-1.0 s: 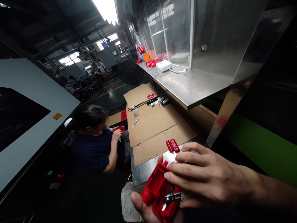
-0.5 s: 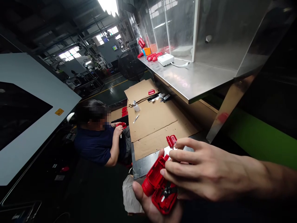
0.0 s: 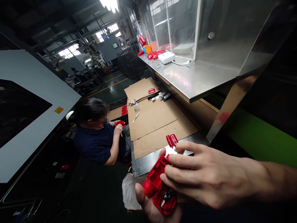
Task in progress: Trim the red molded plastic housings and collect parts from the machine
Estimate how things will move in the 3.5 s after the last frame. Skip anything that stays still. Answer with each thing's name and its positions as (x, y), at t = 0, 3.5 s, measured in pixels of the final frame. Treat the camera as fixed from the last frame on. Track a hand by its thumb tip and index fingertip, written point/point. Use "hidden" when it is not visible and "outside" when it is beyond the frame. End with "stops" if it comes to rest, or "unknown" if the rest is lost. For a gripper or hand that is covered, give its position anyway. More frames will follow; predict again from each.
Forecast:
cutting pliers with cream handles: (168, 196) (182, 205)
right hand: (174, 188)/(164, 181) (188, 214)/(188, 211)

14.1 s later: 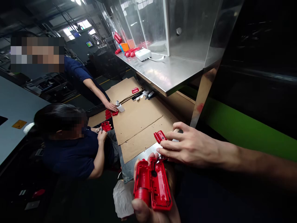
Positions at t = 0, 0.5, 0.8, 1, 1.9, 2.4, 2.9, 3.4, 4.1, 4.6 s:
red molded plastic housing: hidden (150, 180) (150, 180) (150, 177) (152, 175) (156, 177) (158, 178) (159, 179) (155, 180) (154, 179)
cutting pliers with cream handles: (162, 157) (157, 158) (157, 157) (157, 156) (175, 150) (167, 160) (193, 144) (200, 139) (171, 165) (168, 168)
right hand: (165, 154)/(159, 150) (162, 157)/(157, 150) (161, 157)/(156, 150) (160, 157)/(158, 151) (169, 156)/(168, 146) (167, 160)/(162, 160) (188, 160)/(190, 155) (197, 147)/(196, 141) (176, 164)/(171, 160) (168, 162)/(173, 161)

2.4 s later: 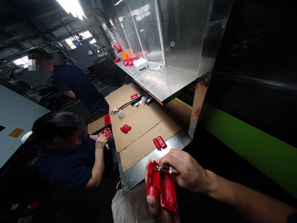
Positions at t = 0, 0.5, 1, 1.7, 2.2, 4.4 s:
red molded plastic housing: (155, 187) (158, 188) (160, 188) (154, 191) (154, 190) (162, 202)
cutting pliers with cream handles: (166, 168) (192, 151) (199, 146) (169, 175) (167, 178) (177, 180)
right hand: (166, 169)/(161, 169) (187, 169)/(189, 163) (196, 153)/(195, 148) (175, 173)/(169, 169) (167, 171)/(172, 170) (168, 183)/(168, 177)

